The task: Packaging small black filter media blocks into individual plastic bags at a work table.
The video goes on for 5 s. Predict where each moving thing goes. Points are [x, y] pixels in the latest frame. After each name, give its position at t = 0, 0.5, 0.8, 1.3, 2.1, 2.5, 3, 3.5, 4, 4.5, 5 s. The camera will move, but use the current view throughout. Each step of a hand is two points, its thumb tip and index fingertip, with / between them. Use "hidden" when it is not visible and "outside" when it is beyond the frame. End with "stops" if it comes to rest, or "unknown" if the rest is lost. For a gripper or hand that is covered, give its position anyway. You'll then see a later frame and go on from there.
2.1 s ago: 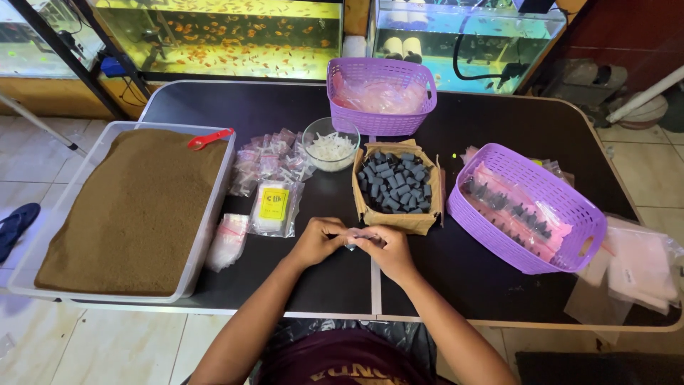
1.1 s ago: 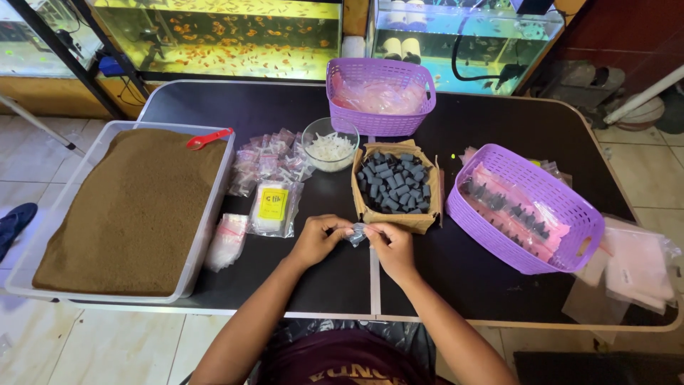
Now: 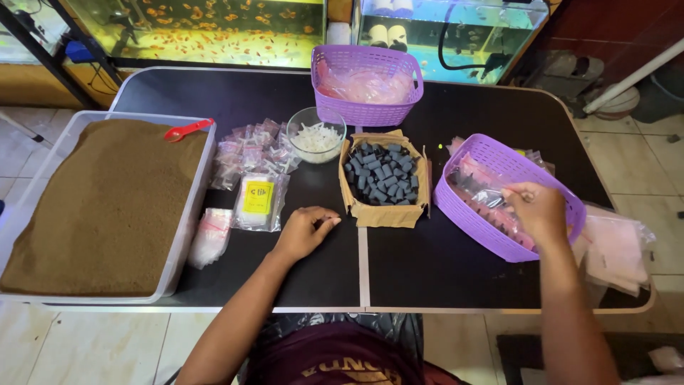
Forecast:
left hand: [338, 221]/[338, 219] [339, 221]/[338, 221] [337, 220]/[340, 218] [336, 220]/[339, 219] [305, 215]/[308, 215] [234, 241]/[211, 227] [214, 239]/[217, 235] [217, 234]/[226, 222] [339, 230]/[347, 234] [338, 223]/[344, 225] [344, 225]/[340, 222]
right hand: [506, 196]/[505, 188] [516, 188]/[516, 186] [443, 189]/[439, 191] [354, 225]/[352, 222] [355, 225]/[353, 222] [356, 224]/[353, 222] [357, 225]/[354, 223] [358, 225]/[355, 222] [350, 234]/[350, 227] [354, 226]/[348, 224] [351, 228]/[353, 229]

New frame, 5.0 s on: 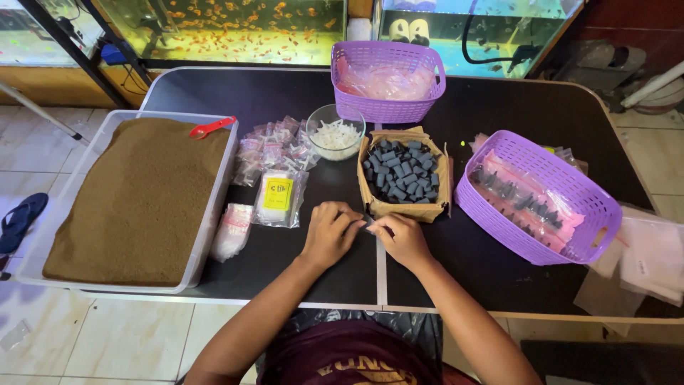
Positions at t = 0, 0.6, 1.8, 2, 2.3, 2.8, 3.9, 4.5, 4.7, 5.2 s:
small clear plastic zip bag: [368, 222] [367, 222] [361, 215] [361, 219] [362, 219] [367, 220] [363, 230] [363, 238] [365, 237] [362, 222]
left hand: [363, 221]/[359, 218] [374, 240]/[364, 232] [366, 229]/[358, 231] [365, 229]/[356, 234] [365, 229]/[357, 234] [374, 244]/[370, 214] [371, 236]/[370, 219] [367, 230]/[360, 241] [368, 230]/[366, 233] [364, 228]/[363, 203]

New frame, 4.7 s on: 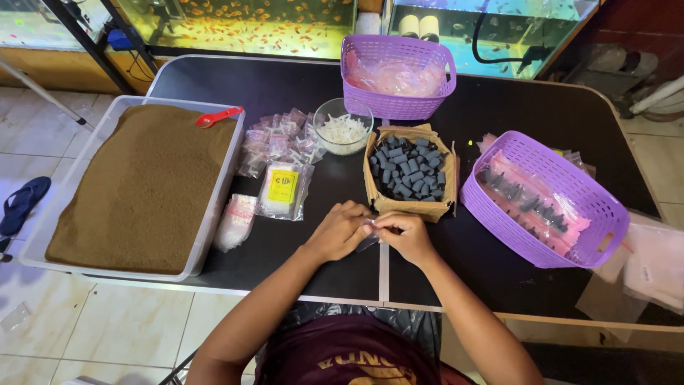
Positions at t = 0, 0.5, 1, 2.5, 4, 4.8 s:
small clear plastic zip bag: [370, 234] [367, 218] [366, 222] [360, 222] [359, 226] [362, 217]
black filter media block: hidden hidden hidden [399, 186] [358, 227] [357, 220]
left hand: [373, 227]/[371, 230] [370, 225]/[369, 199] [360, 213]/[368, 208] [374, 236]/[365, 208] [372, 238]/[370, 214] [369, 233]/[365, 200]
right hand: [376, 229]/[373, 225] [385, 221]/[376, 215] [380, 222]/[371, 218] [395, 187]/[402, 179] [372, 225]/[369, 220] [376, 219]/[376, 217]

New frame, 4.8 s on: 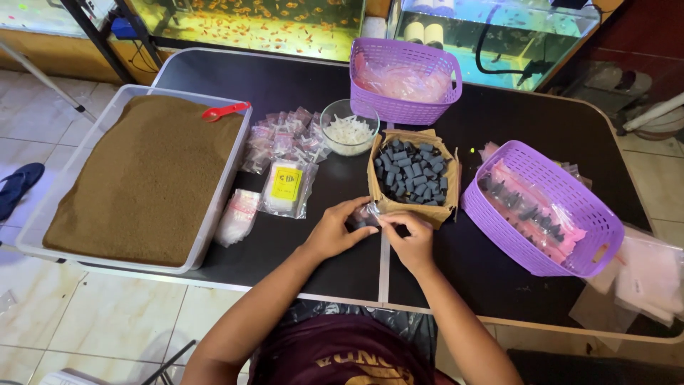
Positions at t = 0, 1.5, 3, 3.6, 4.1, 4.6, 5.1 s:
small clear plastic zip bag: [368, 216] [365, 222] [368, 222] [366, 232] [366, 230] [365, 235] [364, 228]
black filter media block: [362, 218] [364, 226] [367, 226] [365, 236] [364, 234] [363, 239] [362, 233]
left hand: [373, 232]/[371, 199] [369, 226]/[368, 211] [367, 217]/[369, 214] [371, 220]/[373, 218] [372, 223]/[372, 219] [373, 226]/[371, 227] [366, 217]/[372, 217]

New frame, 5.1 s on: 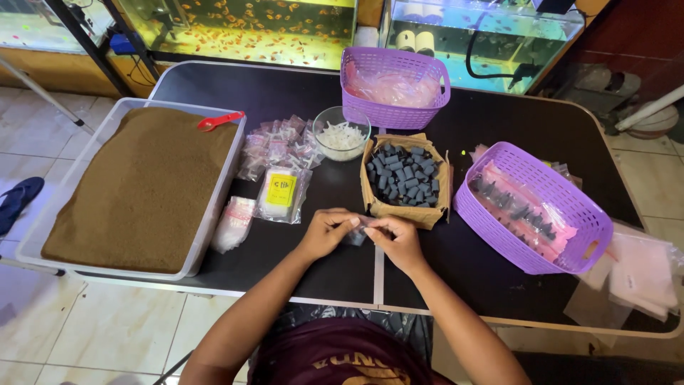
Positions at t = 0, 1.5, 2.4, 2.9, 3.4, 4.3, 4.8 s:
small clear plastic zip bag: [358, 231] [358, 222] [366, 224] [369, 224] [373, 220] [541, 218] [540, 213]
black filter media block: [356, 236] [355, 226] [365, 230] [368, 227] [372, 223] [540, 221] hidden
left hand: [359, 220]/[365, 220] [364, 236]/[363, 226] [366, 230]/[369, 225] [361, 222]/[368, 223] stops
right hand: [368, 229]/[367, 224] [370, 226]/[370, 223] [374, 222]/[373, 221] [381, 216]/[379, 218] [389, 216]/[387, 215] [548, 209]/[549, 210] [542, 210]/[548, 214]

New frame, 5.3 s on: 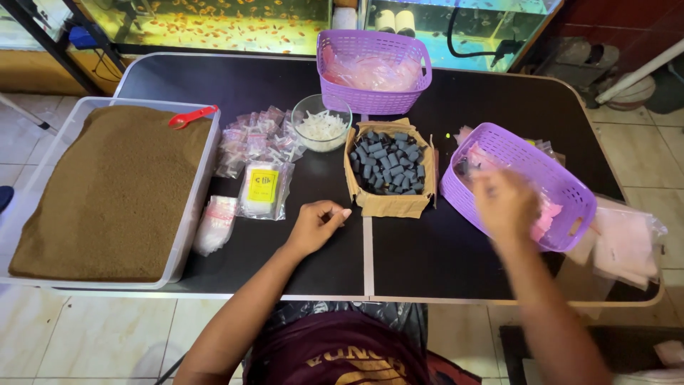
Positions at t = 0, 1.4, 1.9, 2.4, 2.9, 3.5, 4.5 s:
small clear plastic zip bag: hidden hidden hidden hidden [312, 219] [345, 216] [353, 208]
left hand: [348, 212]/[344, 219] [229, 226]/[233, 221] [224, 218]/[220, 215] [230, 218]/[227, 215] [310, 218]/[314, 218] [354, 213]/[344, 199] [359, 220]/[354, 220]
right hand: [478, 180]/[478, 183] [367, 211]/[372, 220] [368, 210]/[373, 220] [368, 211]/[374, 220] [359, 220]/[363, 217] [362, 216]/[356, 215] [360, 220]/[364, 222]

